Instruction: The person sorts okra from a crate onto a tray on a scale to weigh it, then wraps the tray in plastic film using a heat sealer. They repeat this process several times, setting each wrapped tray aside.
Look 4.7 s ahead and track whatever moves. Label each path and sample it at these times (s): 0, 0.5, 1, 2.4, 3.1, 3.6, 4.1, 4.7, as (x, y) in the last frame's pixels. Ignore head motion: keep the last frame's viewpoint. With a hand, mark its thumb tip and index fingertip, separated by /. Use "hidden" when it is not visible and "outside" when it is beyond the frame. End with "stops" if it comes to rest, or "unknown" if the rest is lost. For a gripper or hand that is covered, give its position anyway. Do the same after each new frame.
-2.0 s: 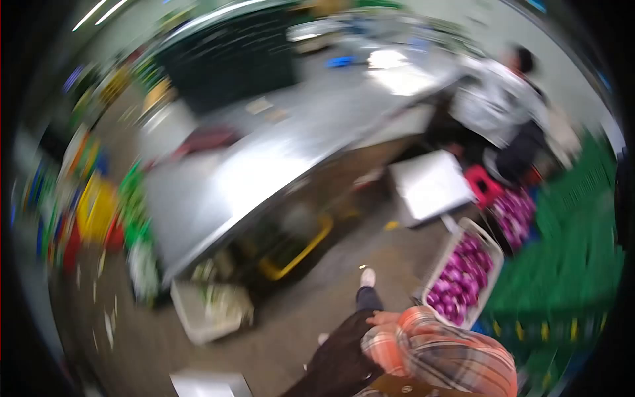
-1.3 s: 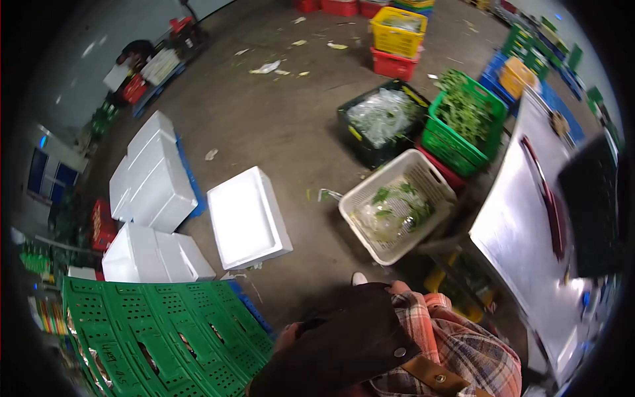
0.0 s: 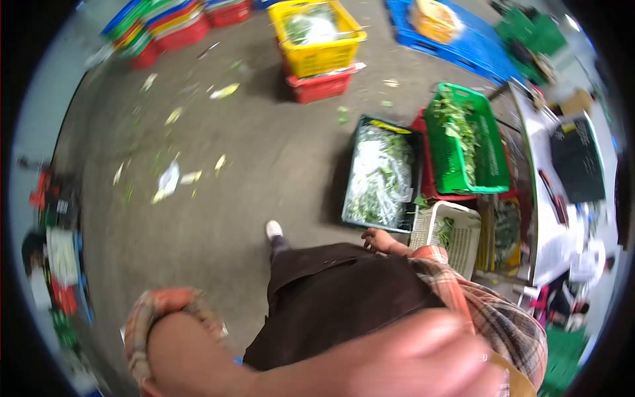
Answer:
left hand: (458, 342)/(476, 244) outside outside outside/(517, 4) (567, 55)/(571, 60) (588, 94)/(591, 98) (583, 153)/(584, 155) (593, 151)/(597, 154)
right hand: (366, 238)/(362, 237) (349, 203)/(349, 205) (423, 72)/(421, 77) outside (575, 87)/(578, 89) (594, 94)/(594, 94) (590, 116)/(591, 119) (566, 121)/(566, 120)

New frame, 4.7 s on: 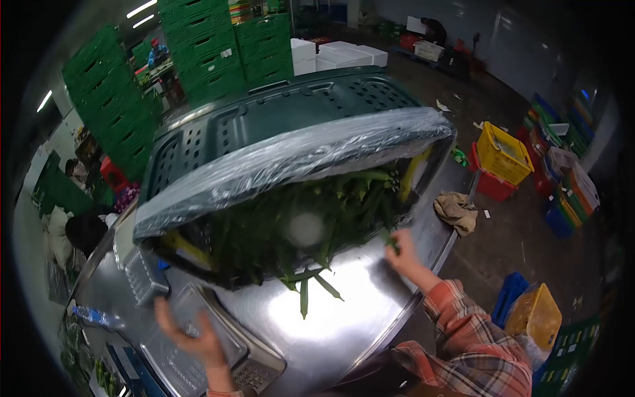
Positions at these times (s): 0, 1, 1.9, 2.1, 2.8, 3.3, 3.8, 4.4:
dark green crate of okra: (293, 174) (301, 169) (281, 164) stops
bunch of okra pods: hidden hidden (306, 286) (305, 295) (302, 305) (298, 307) (178, 357) (188, 359)
single okra pod: (392, 243) (425, 192) hidden hidden hidden hidden hidden hidden
left hand: (198, 310)/(169, 299) (164, 228)/(163, 232) (279, 295)/(250, 289) (296, 307)/(266, 297) (292, 309)/(281, 307) (289, 337)/(289, 329) (190, 372)/(193, 364) (207, 394)/(160, 369)
right hand: (393, 245)/(396, 238) (437, 164)/(427, 157) (343, 278)/(350, 265) (325, 295)/(335, 275) (306, 303)/(311, 294) (297, 331)/(295, 291) (172, 370)/(155, 352) (197, 314)/(188, 301)

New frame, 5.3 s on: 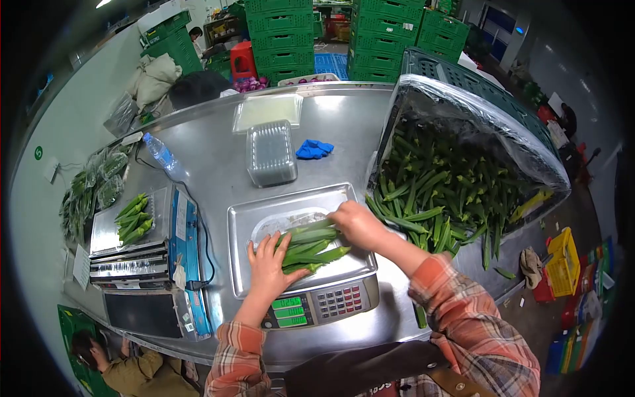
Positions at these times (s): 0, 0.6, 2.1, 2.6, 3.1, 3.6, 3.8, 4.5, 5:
film-wrapping heat sealer: (149, 263) (149, 263) (146, 272) (150, 268) (156, 274) stops
clear tray filled with okra: (134, 219) (134, 219) (134, 219) (134, 219) (134, 219) (127, 237) (120, 238) stops
bunch of okra pods: (308, 248) (293, 251) (298, 248) stops
clear plastic film: hidden hidden hidden hidden (116, 276) (116, 276) (116, 276) (114, 279) (116, 229)
left hand: (307, 277)/(288, 237) (297, 280)/(271, 236) (107, 320)/(107, 321) (99, 296)/(107, 297) (77, 279)/(81, 277) (104, 232)/(107, 219) (96, 245)/(97, 236) (94, 268)/(95, 275) (96, 210)/(100, 210)
right hand: (344, 221)/(333, 216) (314, 240)/(311, 222) (184, 314)/(205, 303) (195, 309)/(203, 308) (181, 306)/(188, 313) (144, 235)/(152, 235) (139, 242)/(147, 243) (138, 285)/(145, 291) (133, 197)/(138, 195)

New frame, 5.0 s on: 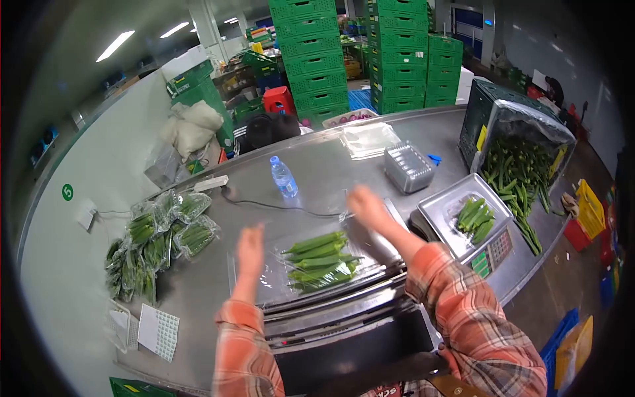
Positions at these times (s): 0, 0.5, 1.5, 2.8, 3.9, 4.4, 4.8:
clear tray filled with okra: (320, 262) (320, 262) (350, 358) hidden (181, 325) stops
clear plastic tray: (475, 218) (475, 218) (475, 218) (474, 221) (328, 254) (313, 262) (313, 262)
bunch of okra pods: (475, 218) (475, 218) (475, 218) (475, 220) (328, 254) (313, 262) (313, 262)
clear plastic film: (308, 253) (322, 260) (350, 353) hidden (181, 325) stops
clear plastic film: hidden hidden (333, 302) (333, 302) (333, 302) (333, 302) (344, 295)
left hand: (259, 236)/(261, 236) (276, 253)/(270, 252) (313, 389)/(315, 389) (196, 280)/(183, 273) (299, 273)/(285, 255) (258, 327)/(246, 333) (263, 313)/(266, 320)
right hand: (352, 203)/(356, 200) (353, 234)/(357, 233) (390, 350)/(401, 348) (508, 207)/(501, 209) (368, 239)/(366, 231) (397, 290)/(409, 286) (395, 284)/(399, 285)

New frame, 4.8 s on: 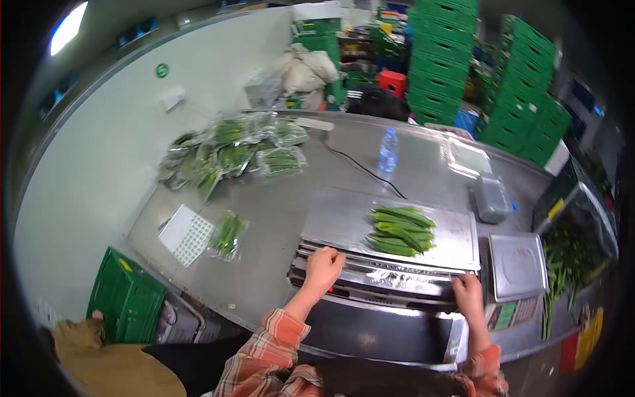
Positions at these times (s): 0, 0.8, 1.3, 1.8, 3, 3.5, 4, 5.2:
clear plastic tray: (401, 231) (402, 229) (410, 259) (374, 337) hidden hidden hidden hidden
bunch of okra pods: (401, 231) (402, 229) (407, 259) (374, 337) hidden hidden hidden hidden
clear plastic tray: hidden hidden hidden hidden (509, 198) (510, 233) (507, 268) (504, 269)
clear plastic film: (397, 278) (413, 231) (419, 255) (362, 334) hidden hidden hidden hidden
left hand: (341, 253)/(338, 262) (375, 197)/(366, 201) (366, 234)/(361, 250) (326, 332)/(325, 341) unknown
right hand: (456, 283)/(458, 286) (445, 210)/(444, 216) (459, 250)/(455, 262) (424, 332)/(429, 333) unknown

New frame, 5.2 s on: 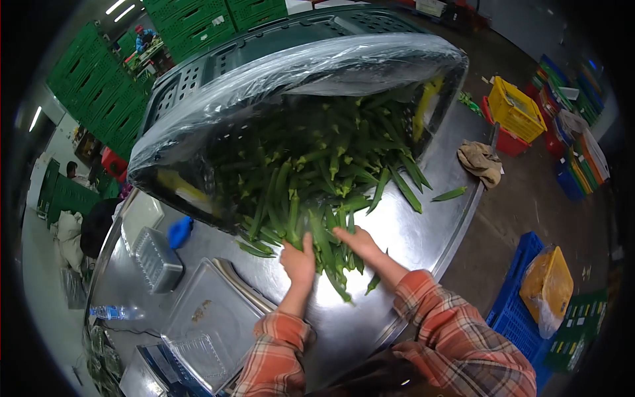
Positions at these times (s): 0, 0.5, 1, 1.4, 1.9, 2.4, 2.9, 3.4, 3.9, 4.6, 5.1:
clear plastic tray: (198, 361) (198, 361) (198, 361) (198, 361) (198, 361) (198, 361) (198, 361) (189, 345) (190, 348) (190, 348) (198, 342)
bunch of okra pods: (327, 248) (318, 260) (295, 311) (183, 373) (183, 367) (185, 359) (177, 360) (186, 347) (186, 348) (190, 346) (195, 345)
single okra pod: hidden hidden hidden hidden hidden hidden (165, 366) (177, 353) (162, 364) (341, 303) hidden
left hand: (306, 234)/(288, 238) (321, 281)/(311, 269) (301, 319)/(295, 305) outside/(190, 378) (190, 373)/(188, 366) (197, 368)/(194, 359) (153, 368)/(153, 363) (176, 358)/(167, 348) (157, 374)/(155, 373) (142, 353)/(139, 341) (182, 344)/(174, 330)
right hand: (338, 231)/(343, 233) (328, 272)/(335, 246) (302, 317)/(307, 294) (203, 390)/(189, 358) (178, 364)/(172, 352) (237, 278)/(232, 253) (200, 372)/(182, 365) (205, 358)/(191, 352) (206, 354)/(199, 348) (363, 310)/(368, 290) (213, 319)/(218, 298)

